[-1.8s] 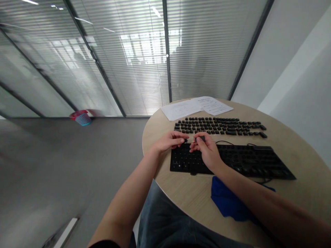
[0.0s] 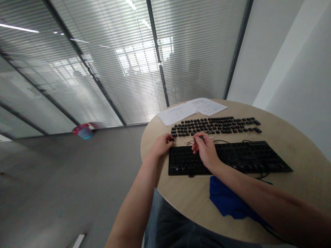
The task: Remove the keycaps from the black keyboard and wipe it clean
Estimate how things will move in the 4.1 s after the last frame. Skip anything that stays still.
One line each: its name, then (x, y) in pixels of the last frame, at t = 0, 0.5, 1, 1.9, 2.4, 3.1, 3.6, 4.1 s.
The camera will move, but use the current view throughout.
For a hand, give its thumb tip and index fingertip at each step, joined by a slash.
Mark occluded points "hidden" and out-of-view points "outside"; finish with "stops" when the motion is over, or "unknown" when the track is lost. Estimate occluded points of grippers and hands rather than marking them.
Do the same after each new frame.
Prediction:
wire keycap puller: (199, 138) (199, 139) (198, 139) (198, 140) (197, 140) (197, 140) (196, 143) (191, 160)
left hand: (171, 143)/(174, 139) (172, 141)/(175, 139) (172, 141)/(174, 138) (172, 141)/(174, 139) (172, 141)/(174, 136) (169, 135)/(171, 135) (177, 138)/(176, 144) (182, 145)/(182, 149)
right hand: (194, 136)/(194, 138) (192, 138)/(192, 139) (192, 138)/(192, 140) (192, 139)/(192, 140) (192, 139)/(191, 140) (192, 139)/(191, 140) (187, 142)/(188, 143) (183, 151)/(184, 159)

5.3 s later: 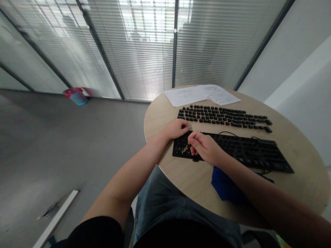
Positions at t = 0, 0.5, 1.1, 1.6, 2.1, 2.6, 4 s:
right hand: (187, 139)/(189, 145) (184, 145)/(186, 148) (182, 151)/(185, 153) (185, 149)/(186, 151) (187, 148)/(188, 150) (187, 149)/(188, 150) (185, 147)/(187, 150)

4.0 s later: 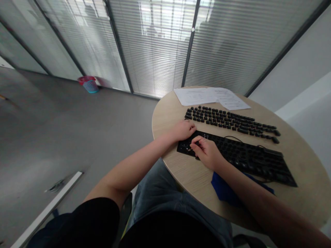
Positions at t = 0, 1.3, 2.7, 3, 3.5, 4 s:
wire keycap puller: (196, 143) (214, 138) (241, 132) (248, 132) (242, 134) (241, 133)
black keycap: hidden (197, 142) (199, 112) (193, 107) (189, 113) (189, 118)
left hand: (196, 128)/(193, 131) (193, 123)/(194, 127) (201, 114)/(203, 112) (195, 107)/(195, 107) (189, 115)/(194, 112) (189, 121)/(194, 117)
right hand: (190, 144)/(191, 147) (209, 136)/(207, 139) (245, 126)/(234, 127) (254, 126)/(243, 128) (247, 129)/(237, 131) (247, 128)/(236, 130)

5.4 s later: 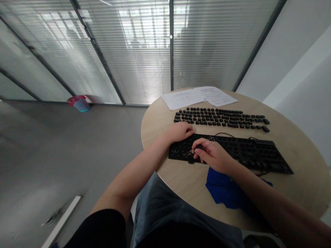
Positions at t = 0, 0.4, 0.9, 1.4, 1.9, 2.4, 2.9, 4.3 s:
wire keycap puller: (199, 147) (194, 148) (192, 148) (195, 151) (200, 148) (214, 134) (211, 137) (231, 128)
black keycap: hidden hidden hidden hidden (185, 156) (198, 136) (197, 137) (186, 119)
left hand: (194, 132)/(191, 134) (195, 132)/(190, 136) (195, 132)/(191, 136) (195, 132)/(191, 136) (195, 132)/(191, 136) (196, 133)/(201, 130) (196, 141)/(196, 139) (185, 121)/(188, 117)
right hand: (193, 150)/(192, 151) (189, 151)/(189, 152) (186, 152)/(188, 153) (190, 153)/(191, 156) (197, 146)/(197, 147) (215, 130)/(212, 131) (212, 133)/(208, 134) (232, 122)/(229, 125)

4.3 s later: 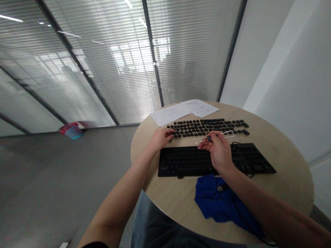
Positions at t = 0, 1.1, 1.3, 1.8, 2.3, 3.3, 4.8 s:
wire keycap puller: (210, 138) (207, 140) (207, 141) hidden hidden hidden (207, 156)
black keycap: (173, 134) (181, 143) (180, 142) (180, 142) (180, 141) (179, 140) hidden
left hand: (173, 136)/(176, 132) (180, 144)/(181, 142) (175, 136)/(175, 137) (167, 131)/(167, 133) (161, 127)/(161, 131) (161, 128)/(161, 131) (186, 146)/(184, 149)
right hand: (210, 133)/(209, 136) (206, 134)/(205, 136) (208, 134)/(204, 138) (187, 137)/(185, 140) (180, 141)/(180, 141) (182, 141)/(180, 140) (199, 161)/(201, 164)

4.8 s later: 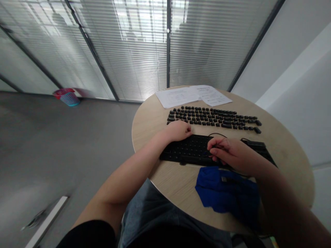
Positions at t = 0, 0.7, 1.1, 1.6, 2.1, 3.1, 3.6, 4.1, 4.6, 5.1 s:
wire keycap puller: (217, 147) (208, 150) (205, 152) (205, 151) (210, 158) (213, 156) (218, 157) stops
right hand: (208, 151)/(208, 154) (199, 151)/(201, 154) (197, 154)/(199, 157) (196, 154)/(200, 158) (198, 162)/(199, 164) (203, 155)/(204, 161) (208, 153)/(207, 162) (208, 152)/(208, 162) stops

